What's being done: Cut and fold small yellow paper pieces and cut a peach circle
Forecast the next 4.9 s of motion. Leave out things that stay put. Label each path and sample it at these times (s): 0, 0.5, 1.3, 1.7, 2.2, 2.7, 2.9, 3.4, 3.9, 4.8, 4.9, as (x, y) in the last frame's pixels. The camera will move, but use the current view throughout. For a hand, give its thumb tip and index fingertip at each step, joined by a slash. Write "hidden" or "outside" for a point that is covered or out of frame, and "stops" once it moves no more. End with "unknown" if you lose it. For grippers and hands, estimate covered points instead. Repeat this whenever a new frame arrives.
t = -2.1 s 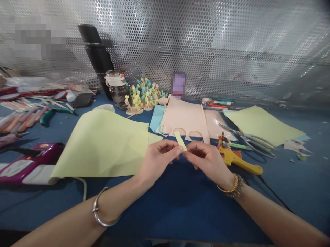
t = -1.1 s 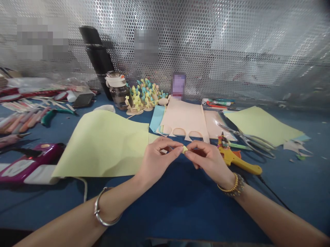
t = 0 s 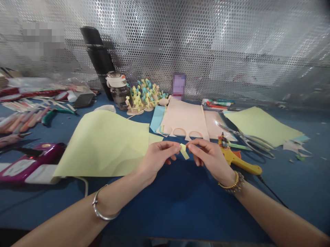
right hand: (189, 145)/(186, 150) (184, 152)/(187, 158) (185, 151)/(183, 152) (185, 151)/(182, 151) (187, 148)/(185, 151) (187, 148)/(187, 153) (186, 149)/(185, 151) (188, 149)/(187, 152) (188, 149)/(186, 146) (187, 151)/(184, 151) (186, 152)/(184, 151)

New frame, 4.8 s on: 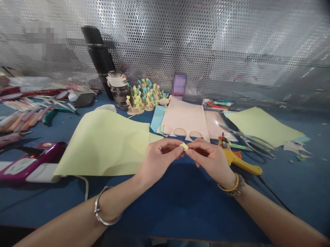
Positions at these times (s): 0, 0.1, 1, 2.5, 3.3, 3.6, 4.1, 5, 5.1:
left hand: (186, 148)/(183, 145) (186, 148)/(184, 146) (185, 147)/(182, 147) (185, 148)/(183, 147) (187, 149)/(184, 152) stops

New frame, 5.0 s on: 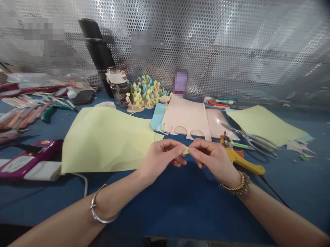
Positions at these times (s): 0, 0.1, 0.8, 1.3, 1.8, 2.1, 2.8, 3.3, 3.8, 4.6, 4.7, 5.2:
left hand: (187, 146)/(185, 152) (187, 146)/(185, 152) (188, 149)/(187, 155) (189, 150)/(186, 157) (187, 148)/(184, 152) (186, 147)/(183, 151) (187, 147)/(184, 152) (187, 148)/(184, 151) (188, 147)/(184, 151) (187, 147)/(185, 149) (187, 147)/(185, 150) (188, 148)/(185, 144)

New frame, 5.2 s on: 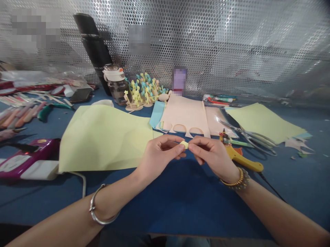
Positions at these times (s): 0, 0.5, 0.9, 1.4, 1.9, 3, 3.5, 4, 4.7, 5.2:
small yellow paper strip: (185, 145) (185, 145) (185, 143) (184, 144) (184, 141) (186, 144) (185, 143) (186, 140) (186, 148) (191, 157)
left hand: (186, 146)/(184, 142) (186, 147)/(185, 144) (186, 149)/(186, 140) (186, 149)/(187, 141) (184, 146)/(181, 139) (185, 148)/(185, 139) (182, 145)/(181, 137) (184, 147)/(183, 139) (188, 152)/(186, 149) (194, 159)/(192, 152)
right hand: (188, 146)/(186, 150) (188, 146)/(188, 151) (189, 144)/(188, 150) (187, 145)/(188, 152) (187, 145)/(188, 152) (189, 144)/(189, 151) (187, 145)/(186, 150) (188, 140)/(187, 144) (187, 151)/(186, 153) (204, 164)/(200, 155)

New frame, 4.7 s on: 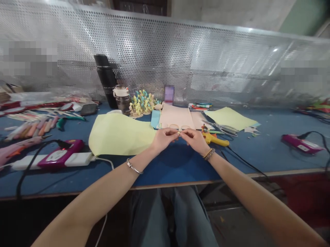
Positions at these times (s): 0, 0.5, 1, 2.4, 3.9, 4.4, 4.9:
small yellow paper strip: (180, 132) (183, 135) (187, 143) (177, 125) (179, 126) stops
left hand: (181, 134)/(180, 134) (185, 135)/(183, 133) (189, 146)/(186, 138) (179, 126)/(176, 123) stops
right hand: (181, 134)/(180, 137) (191, 137)/(188, 134) (191, 148)/(188, 141) (180, 126)/(178, 125) (182, 127)/(180, 127) stops

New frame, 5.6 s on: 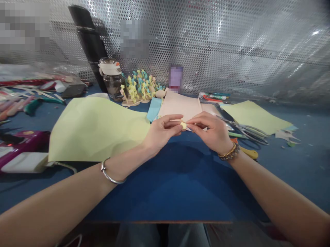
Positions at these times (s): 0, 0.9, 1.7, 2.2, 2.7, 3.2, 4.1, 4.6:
left hand: (186, 127)/(184, 117) (183, 127)/(183, 119) (183, 127)/(184, 119) (184, 126)/(184, 120) (185, 127)/(186, 122) (186, 128)/(187, 124) (184, 126)/(184, 121) (183, 126)/(183, 122)

